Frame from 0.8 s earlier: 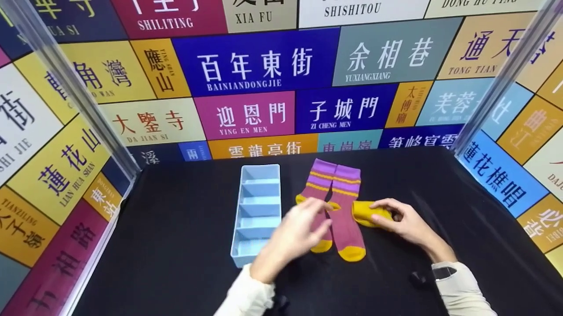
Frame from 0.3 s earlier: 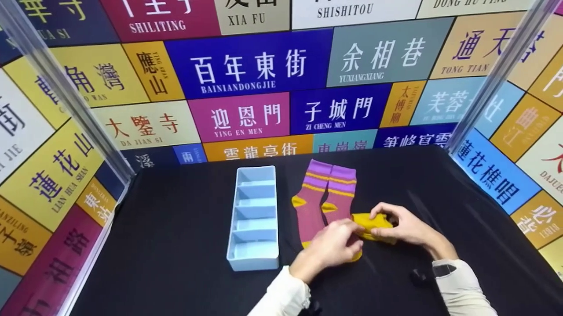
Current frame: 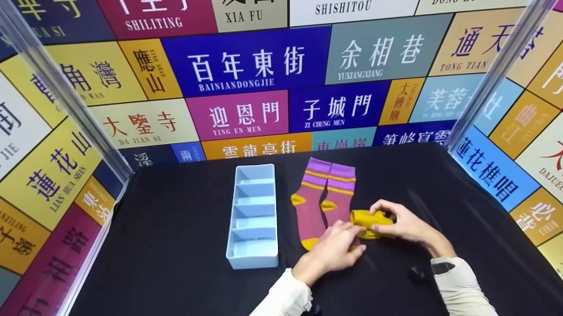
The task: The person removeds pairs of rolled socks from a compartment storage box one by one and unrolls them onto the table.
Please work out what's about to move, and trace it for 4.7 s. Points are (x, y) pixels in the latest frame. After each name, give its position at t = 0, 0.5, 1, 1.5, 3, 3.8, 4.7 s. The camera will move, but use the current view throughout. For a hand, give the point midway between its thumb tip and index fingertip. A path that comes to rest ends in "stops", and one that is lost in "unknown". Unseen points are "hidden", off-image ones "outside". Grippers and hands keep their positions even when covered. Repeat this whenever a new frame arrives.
left hand: (370, 236) (372, 241) (373, 244) (373, 246) stops
right hand: (378, 217) (379, 203) (378, 201) (378, 204) (379, 189) (377, 183) (378, 175)

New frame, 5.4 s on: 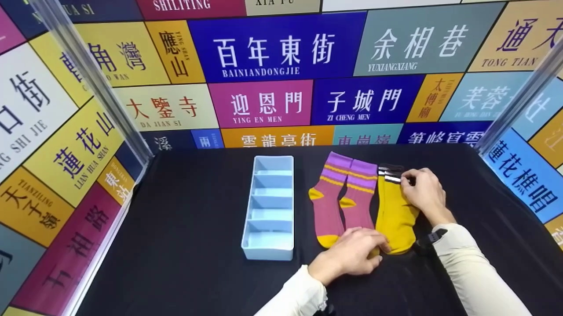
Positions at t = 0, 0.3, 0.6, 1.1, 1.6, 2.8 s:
right hand: (407, 174) (408, 171) (414, 177) (422, 181) (431, 181) (442, 194)

